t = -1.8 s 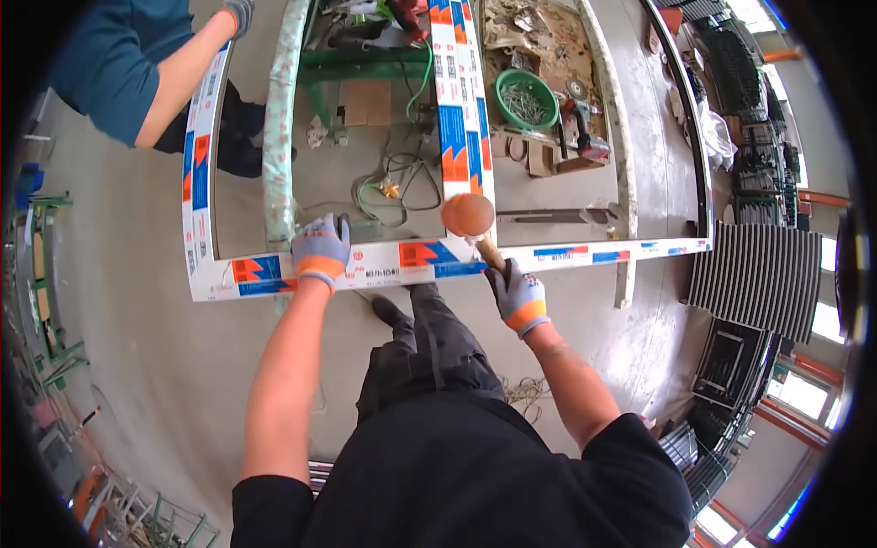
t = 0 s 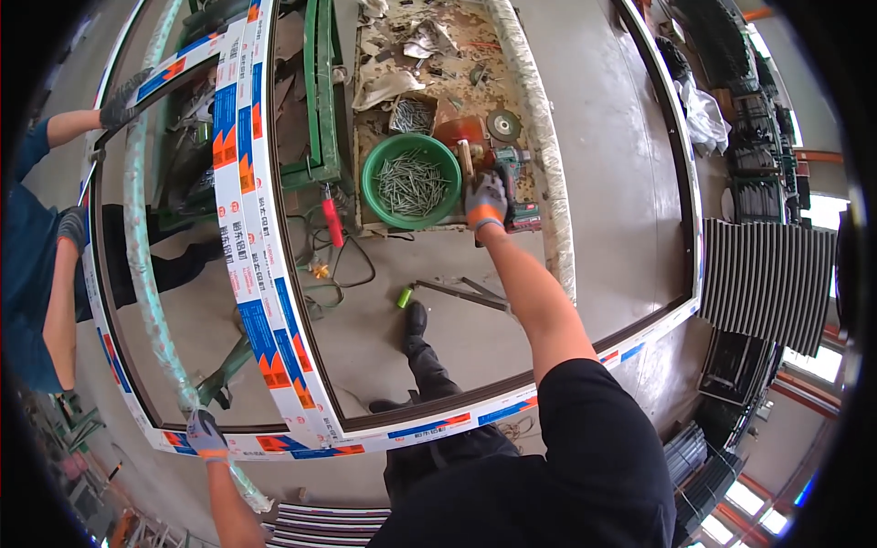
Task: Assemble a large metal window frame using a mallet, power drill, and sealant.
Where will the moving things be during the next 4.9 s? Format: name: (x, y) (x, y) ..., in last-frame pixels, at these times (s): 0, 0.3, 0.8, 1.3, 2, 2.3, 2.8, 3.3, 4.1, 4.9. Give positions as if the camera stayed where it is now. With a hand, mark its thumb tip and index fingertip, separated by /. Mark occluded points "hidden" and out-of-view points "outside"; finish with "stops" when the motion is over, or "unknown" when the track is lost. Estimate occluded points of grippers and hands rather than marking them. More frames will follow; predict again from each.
green and red cordless drill: (511, 174) (511, 170) (494, 206) (481, 375) (431, 404) (429, 408) (426, 410) (441, 396) (305, 516) (212, 450)
metal screw: hidden hidden hidden hidden hidden hidden hidden (333, 379) hidden (209, 476)
left hand: (205, 419)/(197, 410) (207, 422)/(199, 413) (207, 424)/(199, 416) (211, 403)/(204, 396) (388, 216)/(387, 200) (398, 183)/(402, 172) (396, 183)/(400, 175) (336, 391)/(318, 376) (241, 508)/(232, 501) (217, 488)/(207, 475)
right hand: (474, 188)/(487, 176) (504, 177)/(522, 172) (480, 211)/(490, 206) (493, 362)/(483, 343) (439, 409)/(435, 386) (438, 416)/(431, 398) (439, 417)/(431, 397) (439, 399)/(440, 369) (314, 513)/(295, 513) (239, 474)/(213, 461)

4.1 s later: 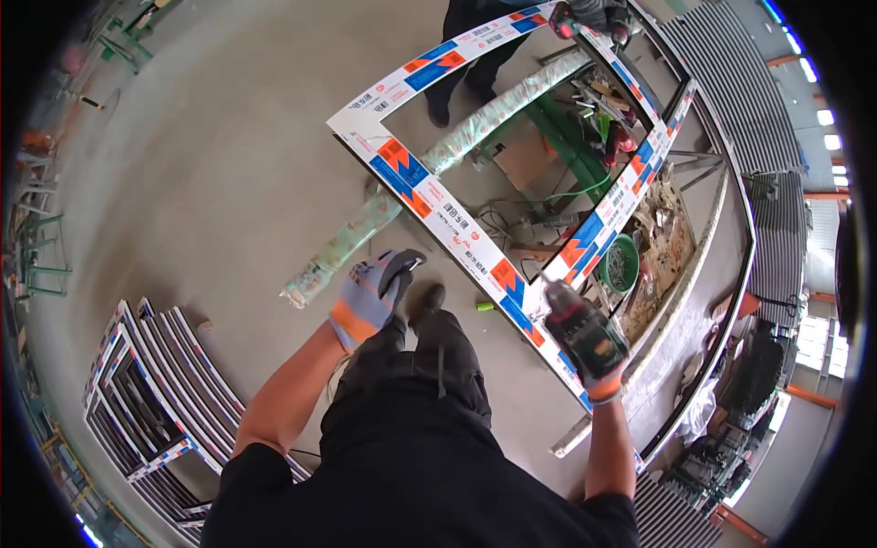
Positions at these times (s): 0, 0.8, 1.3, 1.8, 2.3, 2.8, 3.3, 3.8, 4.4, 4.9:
green and red cordless drill: (584, 333) (548, 228) (549, 210) (546, 182) (520, 180) (514, 188) (517, 197) (518, 193) (515, 200) (511, 206)
metal screw: hidden (446, 220) (453, 211) (460, 202) (452, 220) (454, 216) (455, 235) (459, 233) (457, 241) (456, 243)
left hand: (402, 275)/(414, 259) (434, 235)/(447, 217) (442, 220)/(453, 208) (451, 207)/(458, 198) (451, 215)/(437, 211) (444, 212)/(432, 205) (425, 205)/(425, 192) stops
right hand: (571, 340)/(573, 326) (541, 261)/(533, 230) (546, 240)/(536, 212) (549, 208)/(534, 187) (526, 200)/(518, 193) (528, 205)/(518, 204) (523, 213)/(506, 195) (526, 213)/(505, 192) (519, 210)/(501, 200) (513, 217)/(502, 211)

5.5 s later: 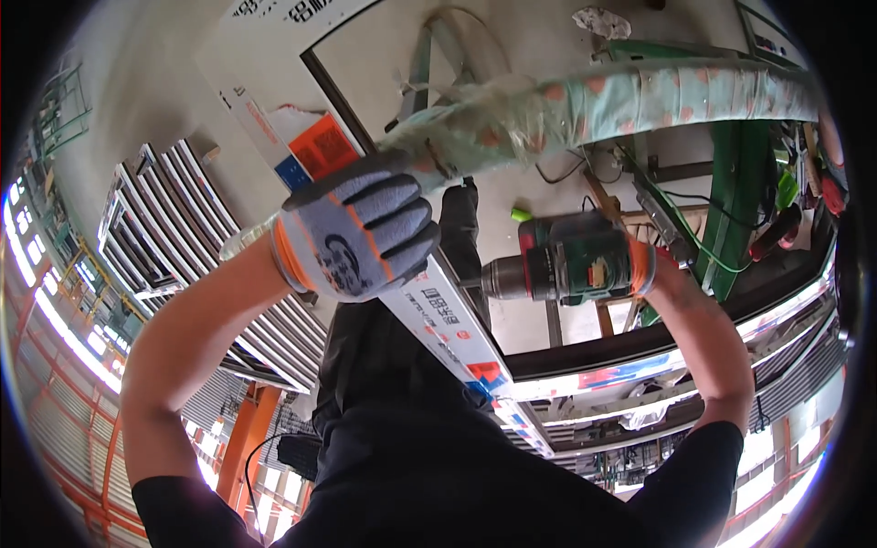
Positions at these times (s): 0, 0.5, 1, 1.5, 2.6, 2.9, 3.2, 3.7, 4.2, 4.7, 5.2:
green and red cordless drill: (570, 263) (566, 260) (565, 254) (572, 243) (651, 235) (650, 362) (551, 458) (511, 443) (527, 428) (504, 427) (499, 419)
left hand: (400, 257)/(418, 228) (405, 258)/(423, 226) (401, 257)/(423, 225) (432, 248)/(446, 214) (456, 244)/(447, 222) (414, 220)/(422, 191) (422, 196)/(438, 172) (613, 315)/(634, 313) (690, 308)/(697, 301) (699, 274)/(705, 267) (700, 278)/(709, 269)
right hand: (556, 282)/(540, 252) (568, 294)/(546, 256) (563, 285)/(539, 243) (549, 232)/(533, 188) (644, 244)/(651, 208) (607, 366)/(625, 354) (536, 461)/(559, 436) (508, 442)/(513, 435) (521, 427)/(530, 425) (501, 427)/(504, 423) (495, 420)/(501, 410)

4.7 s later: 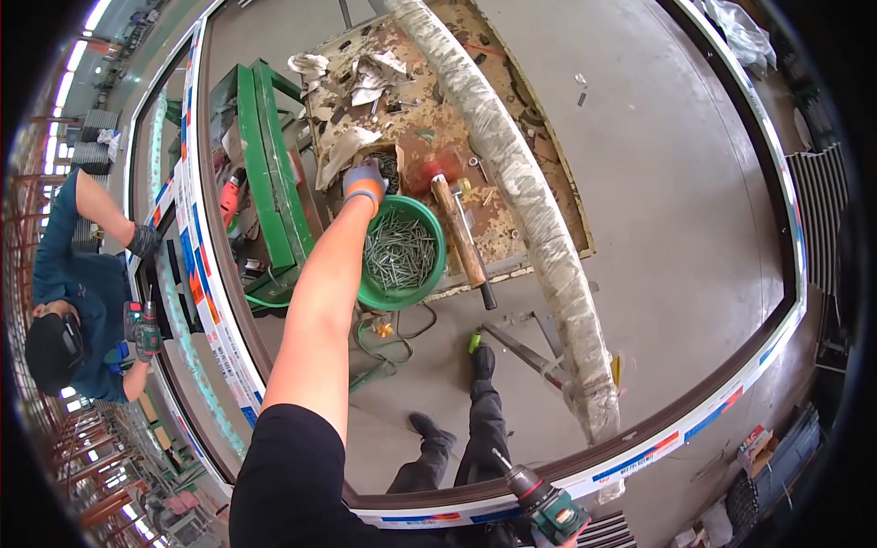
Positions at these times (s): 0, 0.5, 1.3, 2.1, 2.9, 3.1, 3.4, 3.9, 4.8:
green and red cordless drill: (552, 510) (558, 502) (555, 498) outside outside outside outside (246, 522) (246, 464)
metal screw: hidden hidden hidden (267, 532) (272, 536) (265, 534) (240, 513) (219, 477) (257, 448)
left hand: (383, 177)/(375, 172) (382, 177)/(370, 168) (364, 155)/(358, 156) (278, 540)/(282, 537) (260, 534)/(279, 533) (257, 535)/(273, 532) (247, 524)/(261, 524) outside/(250, 532) (245, 478)/(262, 472)
right hand: (526, 520)/(532, 512) (536, 514)/(542, 495) (540, 501)/(544, 504) outside outside outside outside (261, 546)/(251, 523) (258, 354)/(265, 315)

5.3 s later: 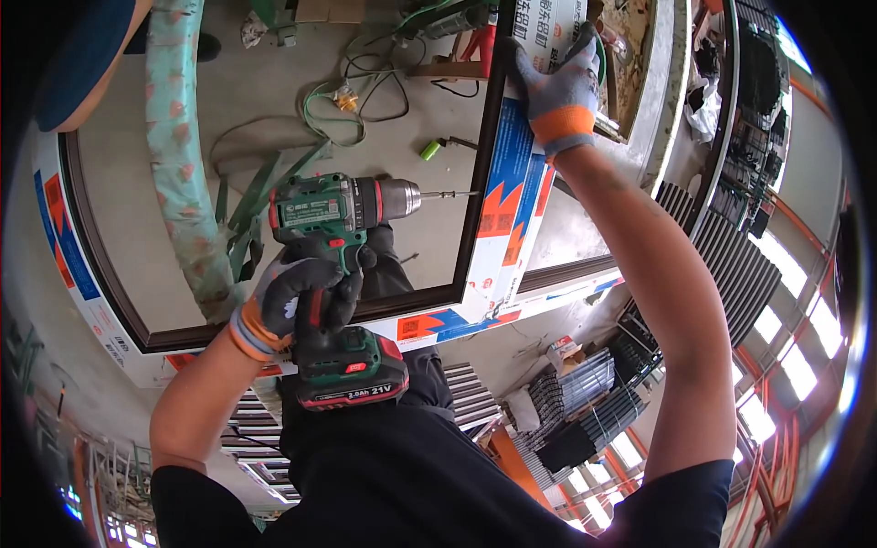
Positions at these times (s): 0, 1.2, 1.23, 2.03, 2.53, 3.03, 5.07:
green and red cordless drill: (330, 227) (345, 216) (346, 217) (345, 212) (346, 212) (359, 205) (267, 335)
left hand: (327, 269)/(360, 259) (343, 239)/(378, 258) (343, 239)/(378, 259) (346, 238)/(377, 259) (353, 239)/(371, 259) (363, 231)/(386, 249) (269, 360)/(286, 354)
right hand: (499, 48)/(578, 27) (503, 42)/(595, 27) (502, 42)/(595, 26) (501, 41)/(592, 22) (501, 43)/(600, 28) (491, 53)/(586, 35) (612, 30)/(613, 24)

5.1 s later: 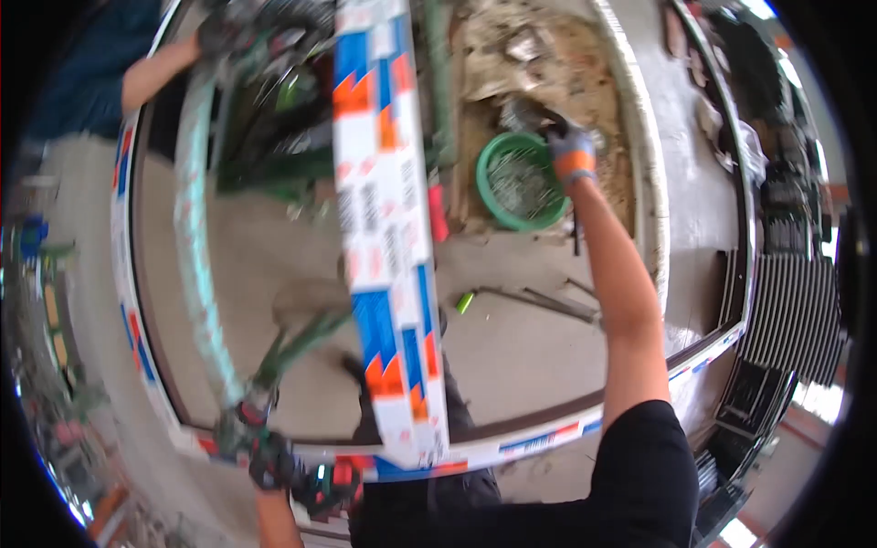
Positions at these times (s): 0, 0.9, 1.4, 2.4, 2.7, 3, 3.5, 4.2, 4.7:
green and red cordless drill: (256, 436) (246, 424) (253, 416) (294, 374) (294, 375) (299, 376) (300, 382) (315, 398) (324, 401)
metal screw: hidden (317, 391) (324, 388) (375, 362) (371, 364) (384, 365) (375, 366) (358, 363) (364, 356)
left hand: (253, 450)/(268, 452) (244, 447)/(275, 444) (251, 435)/(283, 437) (287, 392)/(322, 403) (286, 390)/(323, 404) (288, 389)/(325, 405) (296, 398)/(325, 413) (299, 416)/(321, 417) (306, 421)/(325, 419)
right hand: (550, 131)/(551, 123) (312, 396)/(308, 389) (320, 388)/(314, 385) (377, 368)/(368, 352) (378, 368)/(363, 352) (368, 380)/(361, 359) (424, 271)/(438, 250) (473, 286)/(479, 258) (460, 306)/(472, 261)

